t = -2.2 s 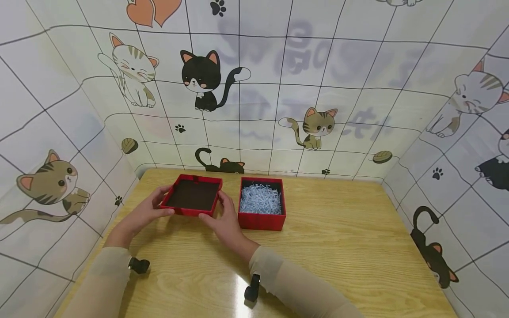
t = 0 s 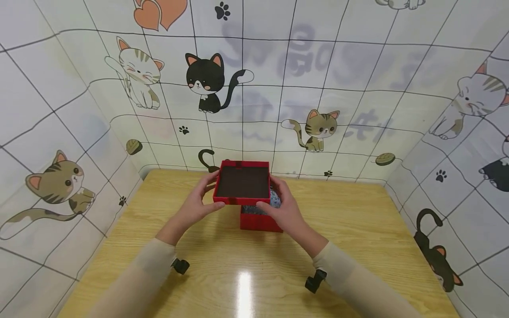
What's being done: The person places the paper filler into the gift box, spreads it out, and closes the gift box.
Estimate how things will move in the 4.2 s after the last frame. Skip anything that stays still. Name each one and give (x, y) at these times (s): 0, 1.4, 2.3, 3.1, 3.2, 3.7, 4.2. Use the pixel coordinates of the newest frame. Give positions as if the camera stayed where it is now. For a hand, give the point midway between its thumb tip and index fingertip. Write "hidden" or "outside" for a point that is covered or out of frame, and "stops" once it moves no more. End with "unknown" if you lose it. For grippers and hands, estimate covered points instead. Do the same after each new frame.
red gift box lid with ribbon: (243, 183) (255, 186) (258, 187) (259, 180) (258, 179) (259, 179) (259, 183)
left hand: (225, 187) (234, 188) (233, 185) (236, 183) (236, 183) (237, 181) (236, 177)
right hand: (266, 189) (281, 188) (282, 186) (285, 182) (284, 183) (286, 181) (287, 179)

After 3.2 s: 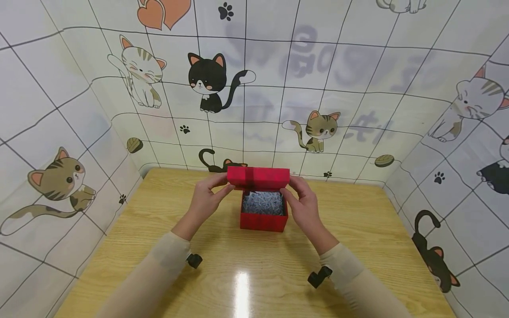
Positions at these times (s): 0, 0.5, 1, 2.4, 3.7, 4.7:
red gift box lid with ribbon: (258, 178) (260, 179) (260, 182) (261, 187) (264, 194) (264, 200)
left hand: (237, 182) (238, 180) (237, 176) (243, 189) (248, 193) (249, 200)
right hand: (285, 183) (286, 181) (287, 179) (285, 193) (284, 197) (284, 203)

